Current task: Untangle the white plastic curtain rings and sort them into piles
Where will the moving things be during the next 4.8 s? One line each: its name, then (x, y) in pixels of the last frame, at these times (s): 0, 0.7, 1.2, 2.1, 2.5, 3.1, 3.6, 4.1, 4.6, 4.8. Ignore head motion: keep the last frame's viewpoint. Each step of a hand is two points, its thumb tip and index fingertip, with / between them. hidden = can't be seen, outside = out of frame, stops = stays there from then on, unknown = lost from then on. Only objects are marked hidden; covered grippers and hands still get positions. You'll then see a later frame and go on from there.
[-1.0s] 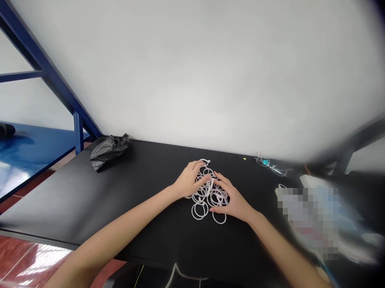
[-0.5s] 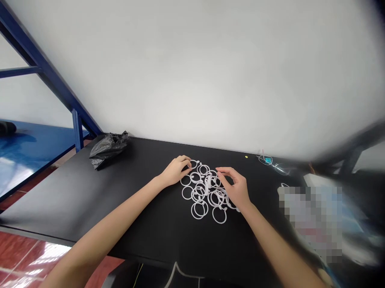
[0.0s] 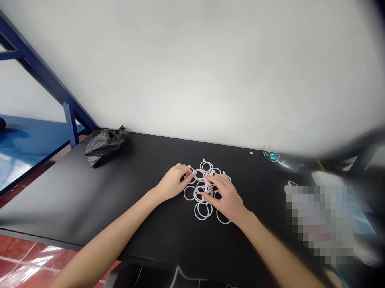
pile of white curtain rings: (208, 190) (211, 189) (206, 198) stops
left hand: (193, 174)/(191, 179) (190, 186)/(197, 182) (192, 177)/(190, 167) (188, 164)/(195, 158) (197, 175)/(197, 168) (202, 189)/(203, 173) (202, 182)/(206, 169) (196, 183)/(200, 163) (192, 169)/(199, 162) (191, 166)/(196, 164)
right hand: (204, 191)/(203, 179) (206, 190)/(200, 179) (214, 182)/(212, 178) (209, 175)/(207, 171) (199, 180)/(198, 173) (200, 180)/(201, 179) (210, 171)/(212, 175) (203, 185)/(200, 182) (199, 195)/(195, 196) (203, 183)/(203, 185)

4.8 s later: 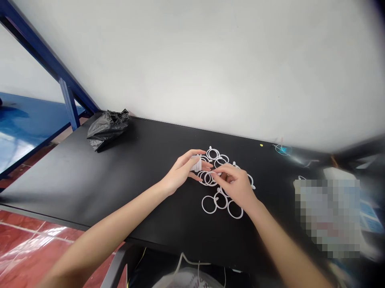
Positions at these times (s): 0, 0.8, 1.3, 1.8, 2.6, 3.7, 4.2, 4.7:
bunch of white curtain rings: (197, 164) (200, 168) (204, 167) (206, 173) (211, 188) (218, 193) stops
left hand: (201, 156)/(206, 154) (194, 147)/(216, 158) (194, 149)/(212, 152) (196, 152)/(223, 170) (198, 156)/(231, 188) (228, 263)/(228, 218) (230, 257)/(236, 215) (228, 261)/(232, 219)
right hand: (212, 174)/(212, 176) (204, 184)/(202, 189) (218, 171)/(217, 170) (214, 176)/(213, 164) (212, 190)/(201, 174) (208, 191)/(205, 184) (211, 182)/(206, 179) (209, 186)/(205, 180)

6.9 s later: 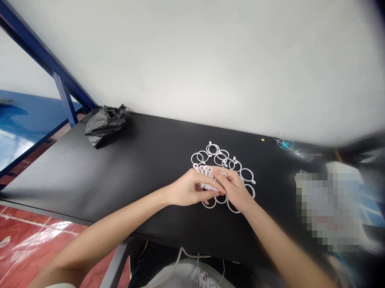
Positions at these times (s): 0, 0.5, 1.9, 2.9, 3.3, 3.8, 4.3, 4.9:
bunch of white curtain rings: (207, 176) (210, 179) (205, 171) (205, 179) (206, 181) (207, 188) (208, 191) (206, 183)
left hand: (219, 196)/(228, 193) (216, 199)/(230, 207) (206, 173)/(209, 162) (216, 179)/(222, 172) (217, 183)/(226, 172) (211, 189)/(224, 175) (207, 190)/(214, 183) (206, 181)/(202, 184)
right hand: (212, 168)/(200, 170) (205, 176)/(197, 172) (204, 182)/(207, 163) (195, 200)/(197, 191) (202, 185)/(197, 200) (199, 203)/(194, 200) (196, 193)/(192, 201) (206, 178)/(200, 193)

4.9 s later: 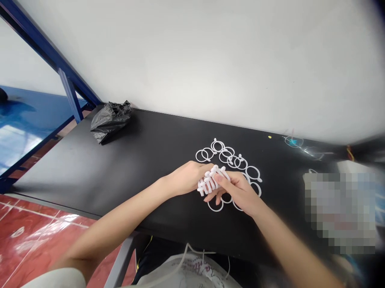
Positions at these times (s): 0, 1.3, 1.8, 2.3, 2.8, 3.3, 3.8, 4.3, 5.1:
bunch of white curtain rings: (212, 180) (209, 174) (209, 181) (209, 179) (210, 174) (210, 173) (222, 168) (224, 167) (168, 141)
left hand: (212, 178)/(208, 181) (211, 176)/(208, 177) (210, 191)/(206, 186) (216, 188)/(209, 190) (210, 179)/(209, 176) (205, 175)/(208, 172) (209, 168)/(205, 171) (209, 167)/(199, 178) (152, 114)/(154, 117)
right hand: (213, 175)/(206, 190) (212, 183)/(211, 192) (205, 191)/(202, 200) (206, 192)/(200, 200) (197, 193)/(203, 186) (198, 191)/(204, 188) (212, 176)/(210, 181) (215, 177)/(213, 185) (169, 149)/(172, 152)

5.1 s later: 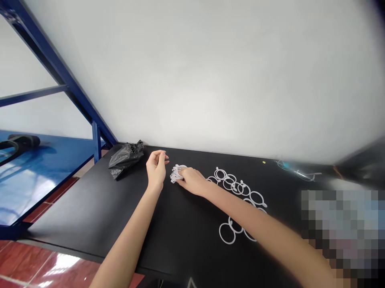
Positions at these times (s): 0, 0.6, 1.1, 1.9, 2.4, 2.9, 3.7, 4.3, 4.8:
bunch of white curtain rings: hidden hidden (228, 179) (220, 181) (219, 174) (223, 176) (224, 180) (224, 184) (225, 193)
left hand: (164, 152)/(165, 154) (181, 164)/(183, 164) (208, 185)/(214, 184) (211, 181)/(213, 178) (211, 185)/(213, 180) (209, 175)/(208, 173) (209, 175)/(208, 174) (211, 183)/(213, 174) (230, 203)/(226, 186)
right hand: (177, 180)/(180, 183) (186, 181)/(185, 180) (240, 179)/(236, 177) (225, 179)/(221, 182) (222, 175)/(219, 172) (229, 180)/(222, 173) (226, 180)/(226, 178) (227, 185)/(220, 180) (226, 192)/(227, 189)

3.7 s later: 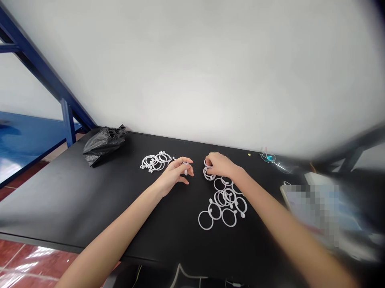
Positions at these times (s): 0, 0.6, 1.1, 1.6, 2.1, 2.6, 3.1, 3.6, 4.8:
bunch of white curtain rings: (209, 170) (208, 174) (207, 183) (203, 182) (204, 183) (204, 185) (202, 184) (205, 186) (209, 190)
left hand: (193, 164)/(192, 163) (194, 173)/(198, 164) (210, 193)/(209, 176) (211, 195)/(208, 177) (203, 179)/(212, 170) (197, 176)/(217, 177) (197, 175)/(221, 176) (204, 184)/(225, 204) (225, 232)/(226, 230)
right hand: (211, 171)/(211, 169) (211, 175)/(205, 170) (208, 182)/(210, 179) (212, 185)/(215, 179) (217, 181)/(214, 177) (205, 200)/(203, 178) (204, 197)/(202, 170) (200, 195)/(198, 178) (196, 192)/(192, 188)

